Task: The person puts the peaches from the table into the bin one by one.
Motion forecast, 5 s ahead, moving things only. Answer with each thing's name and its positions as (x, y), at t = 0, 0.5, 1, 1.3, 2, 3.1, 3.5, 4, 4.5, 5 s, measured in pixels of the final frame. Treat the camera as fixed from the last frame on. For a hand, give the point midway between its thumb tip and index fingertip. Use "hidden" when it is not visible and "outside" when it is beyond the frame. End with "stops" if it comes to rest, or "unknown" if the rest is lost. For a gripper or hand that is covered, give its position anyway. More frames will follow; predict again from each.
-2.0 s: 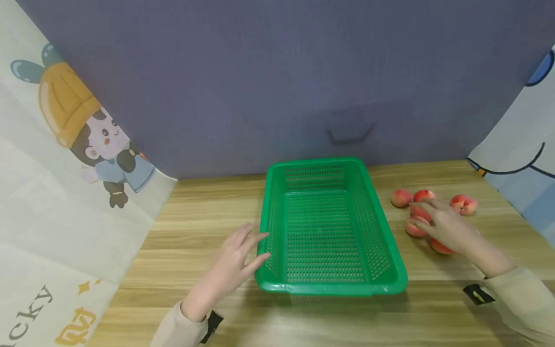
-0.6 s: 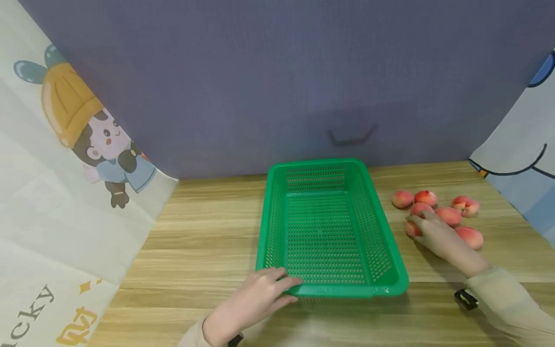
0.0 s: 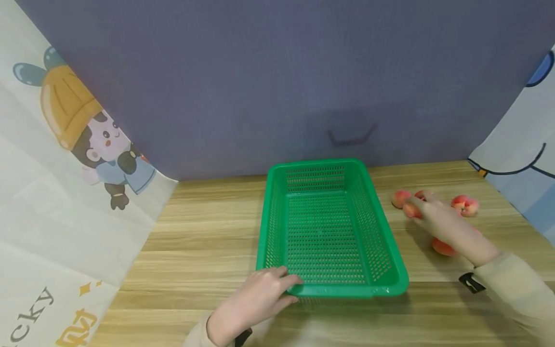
pale pink peach: (414, 209) (402, 182) (376, 168) (359, 164) (321, 165) (290, 188) (293, 192) (290, 193) stops
right hand: (414, 212) (405, 184) (376, 168) (359, 165) (319, 167) (289, 187) (291, 189) (289, 192) stops

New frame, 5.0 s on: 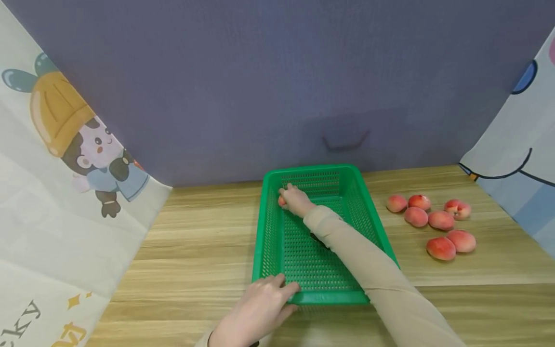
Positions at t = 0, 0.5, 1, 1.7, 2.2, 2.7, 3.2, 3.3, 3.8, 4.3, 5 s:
right hand: (282, 200) (281, 199) (281, 203) (298, 210) (331, 211) (364, 204) (397, 205) (403, 206) (431, 223) (435, 241) (437, 251)

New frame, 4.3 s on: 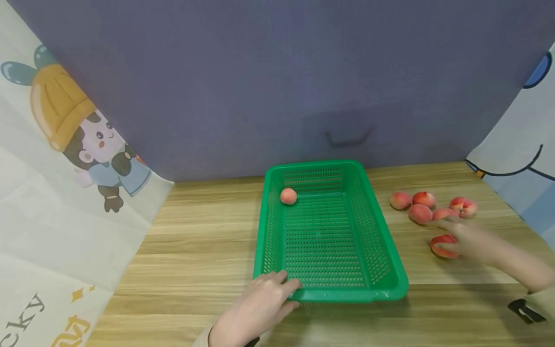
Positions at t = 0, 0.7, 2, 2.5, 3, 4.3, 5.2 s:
deep red peach: (445, 247) (445, 247) (441, 246) (439, 243) (436, 236) (405, 201) (369, 187)
right hand: (440, 239) (442, 249) (430, 218) (434, 217) (427, 228) (405, 203) (368, 190)

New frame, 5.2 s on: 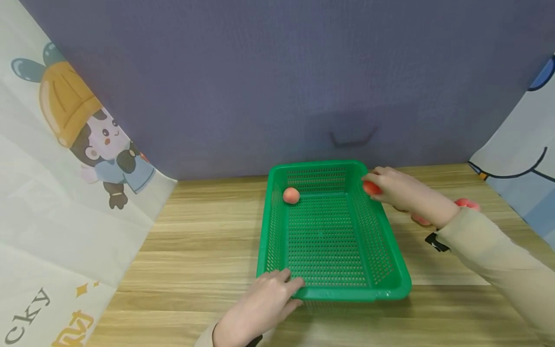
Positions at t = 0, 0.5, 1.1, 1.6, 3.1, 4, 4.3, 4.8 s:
deep red peach: (373, 187) (350, 185) (325, 182) (309, 190) (289, 202) (288, 209) stops
right hand: (372, 191) (350, 188) (327, 187) (311, 194) (286, 206) (286, 214) stops

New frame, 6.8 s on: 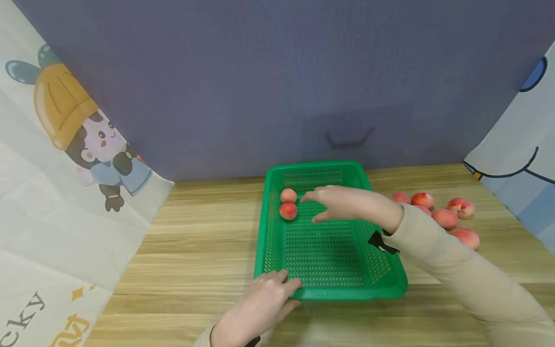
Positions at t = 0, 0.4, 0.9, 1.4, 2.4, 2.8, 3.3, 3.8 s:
right hand: (310, 214) (322, 210) (345, 202) (378, 196) (435, 210) (448, 217) (453, 229) (459, 237)

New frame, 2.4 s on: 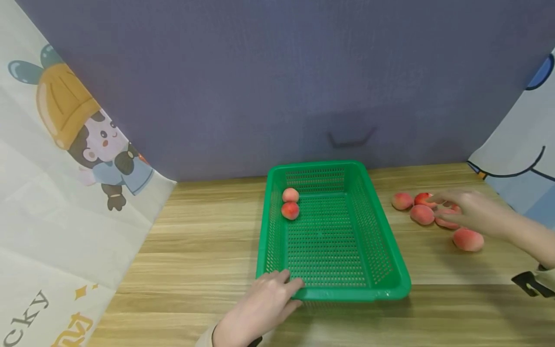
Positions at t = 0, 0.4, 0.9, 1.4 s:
right hand: (439, 210) (452, 217) (457, 230) (464, 237)

